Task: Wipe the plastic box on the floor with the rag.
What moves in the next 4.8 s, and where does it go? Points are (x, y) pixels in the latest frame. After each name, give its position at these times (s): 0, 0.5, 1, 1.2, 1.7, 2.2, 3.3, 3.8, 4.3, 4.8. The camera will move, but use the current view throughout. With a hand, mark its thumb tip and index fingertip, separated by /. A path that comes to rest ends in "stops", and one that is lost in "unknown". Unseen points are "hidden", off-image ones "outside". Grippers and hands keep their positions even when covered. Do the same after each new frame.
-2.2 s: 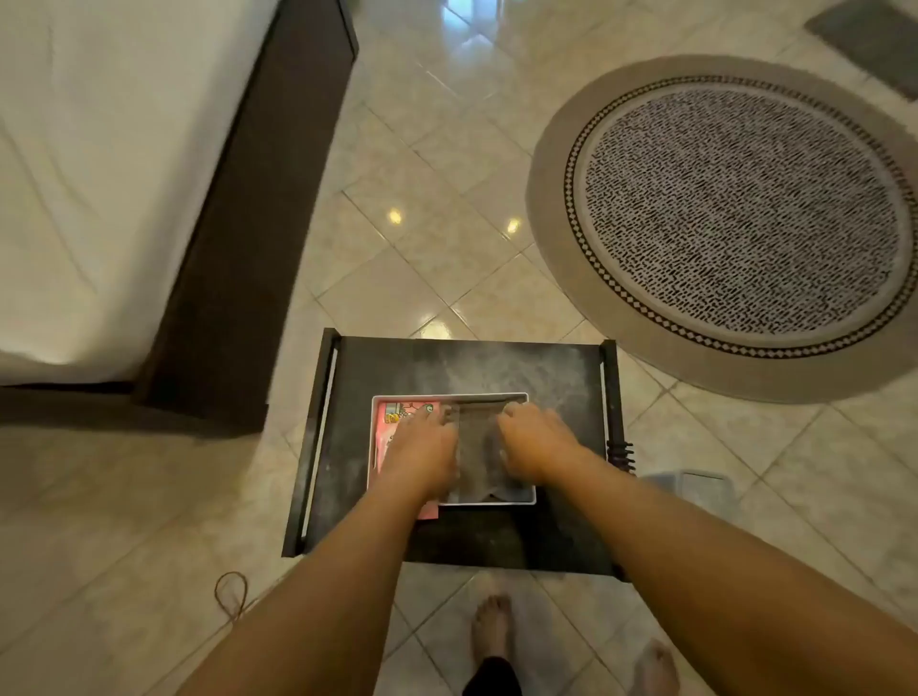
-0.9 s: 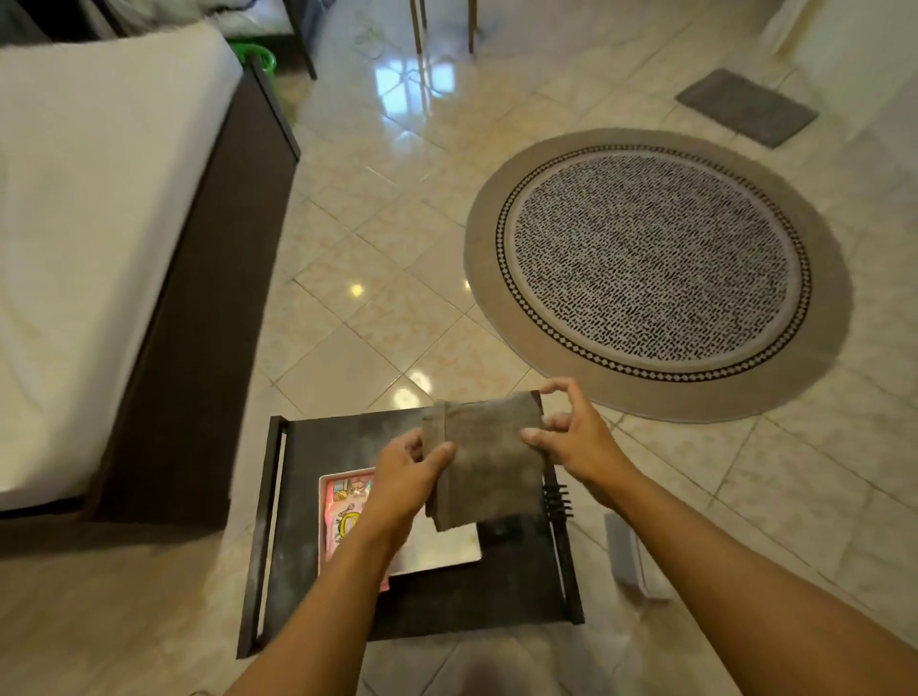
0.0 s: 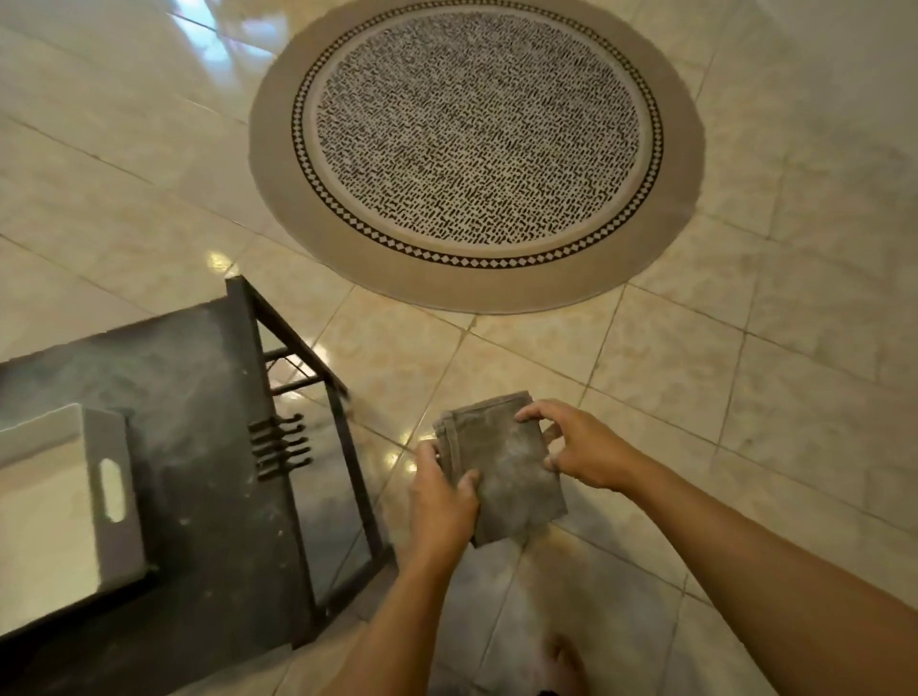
folded grey-brown rag: (502, 468) (498, 478) (507, 517) (503, 509) (500, 507) (500, 511) (482, 521) (485, 531) (487, 530) (480, 492)
left hand: (473, 466)/(455, 441) (478, 479)/(453, 451) (527, 520)/(517, 467) (529, 510)/(520, 459) (530, 505)/(522, 459) (539, 504)/(536, 461) (513, 516)/(498, 474) (532, 529)/(509, 480) (515, 533)/(506, 485) (505, 490)/(503, 447)
right hand: (548, 465)/(514, 419) (544, 465)/(534, 423) (551, 507)/(540, 439) (551, 504)/(530, 439) (545, 498)/(528, 436) (546, 500)/(526, 440) (533, 498)/(520, 436) (524, 491)/(515, 433) (526, 489)/(515, 431) (526, 499)/(511, 431)

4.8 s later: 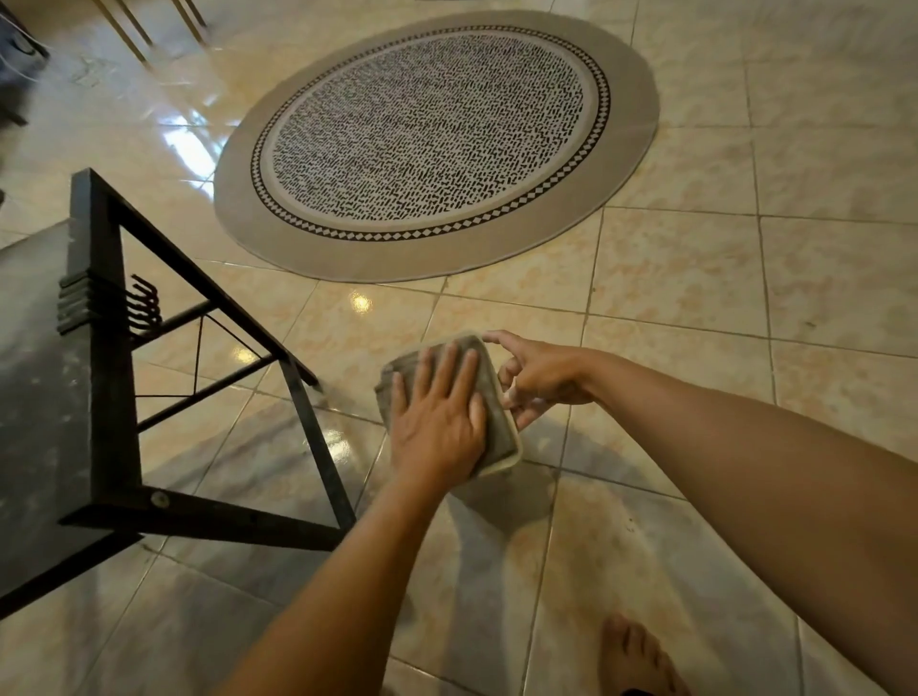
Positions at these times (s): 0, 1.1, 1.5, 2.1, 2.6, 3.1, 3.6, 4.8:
folded grey-brown rag: (448, 408) (447, 402) (416, 387) (434, 450) (436, 432) (424, 409) (437, 399) (425, 433)
left hand: (477, 395)/(464, 346) (495, 395)/(484, 343) (446, 363)/(422, 320) (482, 436)/(456, 383) (487, 403)/(446, 357) (450, 410)/(432, 360) (482, 404)/(471, 350) (472, 437)/(441, 383)
right hand: (510, 405)/(476, 334) (503, 401)/(476, 335) (482, 401)/(463, 331) (485, 403)/(458, 329) (491, 401)/(461, 329) (487, 397)/(461, 325) (490, 402)/(462, 326) (481, 397)/(454, 329)

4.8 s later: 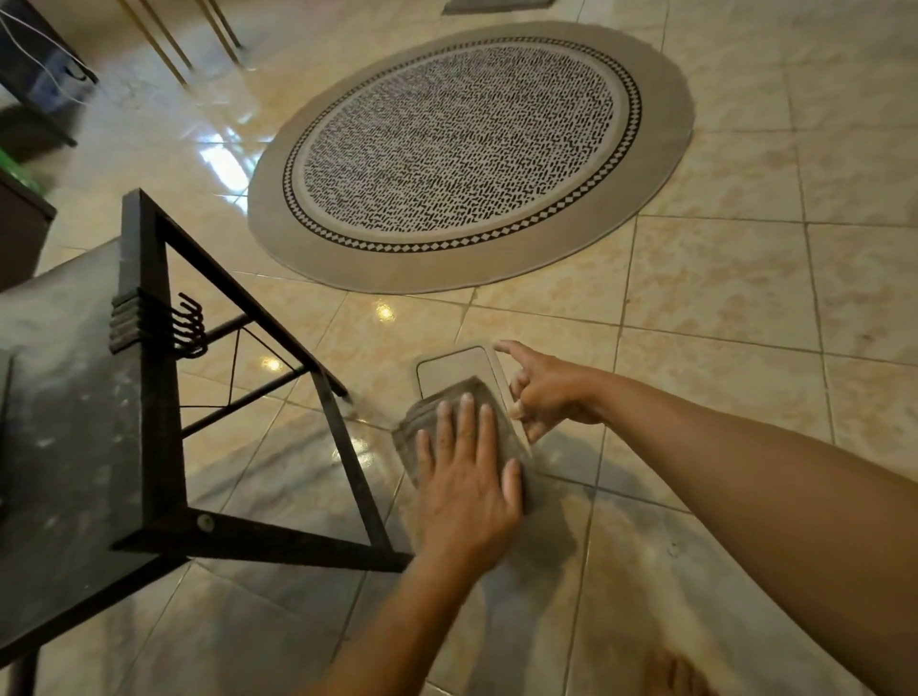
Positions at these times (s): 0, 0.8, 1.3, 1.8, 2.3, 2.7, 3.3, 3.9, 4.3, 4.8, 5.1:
folded grey-brown rag: (460, 451) (453, 408) (451, 438) (448, 435) (453, 422) (444, 420) (468, 410) (411, 427) (421, 443) (461, 409) (436, 418)
white plastic box with lid: (476, 425) (476, 425) (476, 425) (455, 420) (499, 405) (476, 407) (456, 419) (447, 414) stops
left hand: (510, 456)/(477, 399) (494, 403)/(478, 351) (475, 435)/(442, 388) (497, 426)/(469, 377) (494, 447)/(498, 388) (485, 403)/(471, 348) (508, 404)/(499, 351) (428, 399)/(387, 363) (450, 417)/(417, 373) (512, 400)/(480, 347) (491, 411)/(455, 360)
right hand: (518, 413)/(489, 343) (519, 417)/(486, 346) (517, 416)/(488, 346) (508, 416)/(512, 349) (526, 354)/(507, 332) (519, 378)/(497, 337) (528, 401)/(488, 344) (515, 400)/(486, 342) (510, 398)/(483, 339) (518, 386)/(484, 339) (512, 386)/(483, 340)

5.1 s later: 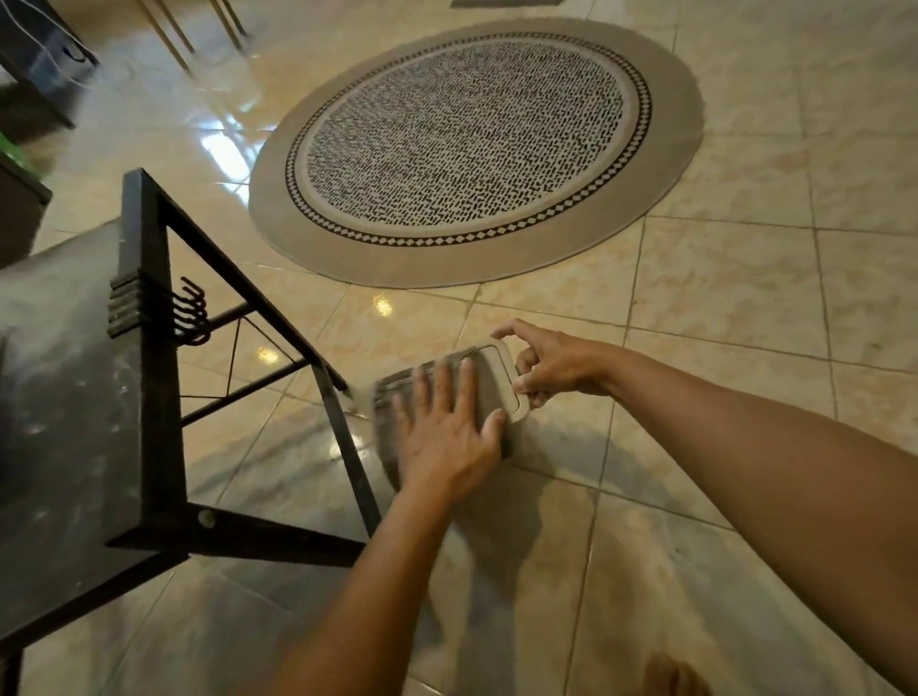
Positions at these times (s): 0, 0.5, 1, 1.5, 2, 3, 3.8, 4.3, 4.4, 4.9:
folded grey-brown rag: (442, 416) (462, 413) (450, 402) (455, 411) (451, 395) (443, 418) (449, 413) (441, 385) (454, 378) (455, 392)
white plastic box with lid: (459, 410) (459, 410) (459, 410) (459, 410) (459, 410) (459, 410) (439, 413) (472, 384) (484, 381) (488, 405)
left hand: (498, 411)/(463, 356) (515, 413)/(509, 358) (496, 396)/(491, 345) (499, 405)/(505, 355) (490, 370)/(465, 324) (485, 403)/(450, 355) (488, 402)/(464, 354) (476, 377)/(461, 330) (493, 377)/(485, 328) (485, 362)/(463, 321)
right hand: (520, 386)/(491, 337) (524, 387)/(491, 335) (522, 393)/(492, 335) (527, 396)/(489, 339) (524, 393)/(493, 338) (516, 391)/(483, 333) (513, 389)/(481, 332) (526, 376)/(532, 321) (519, 335)/(515, 298) (523, 392)/(497, 325)

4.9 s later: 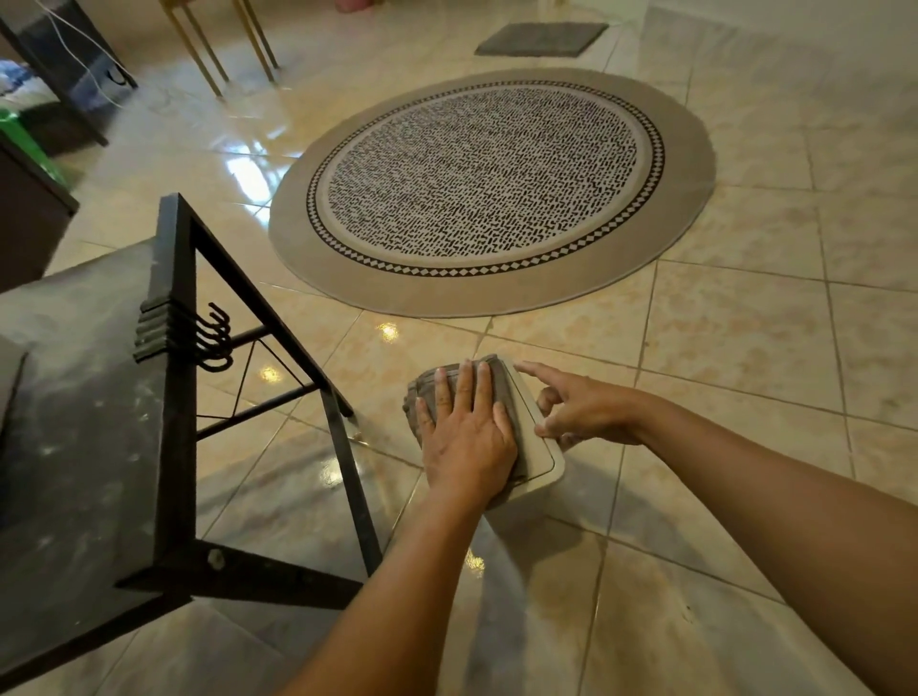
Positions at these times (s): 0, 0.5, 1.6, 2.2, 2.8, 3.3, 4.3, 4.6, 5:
folded grey-brown rag: (466, 428) (472, 432) (456, 433) (469, 428) (472, 465) (458, 429) (520, 412) (509, 412) (455, 412)
white plastic box with lid: (505, 448) (495, 446) (486, 446) (482, 450) (484, 444) (478, 452) (549, 442) (545, 440) (540, 435)
left hand: (498, 400)/(478, 356) (519, 408)/(502, 360) (481, 415)/(455, 371) (516, 408)/(509, 362) (504, 449)/(471, 397) (484, 409)/(468, 362) (503, 401)/(481, 418) (496, 407)/(492, 434) (450, 386)/(441, 387)
right hand: (536, 432)/(512, 362) (528, 425)/(506, 358) (525, 424)/(501, 355) (529, 426)/(500, 356) (524, 431)/(494, 358) (520, 429)/(491, 357) (583, 403)/(555, 345) (579, 405)/(552, 350) (577, 406)/(565, 351)

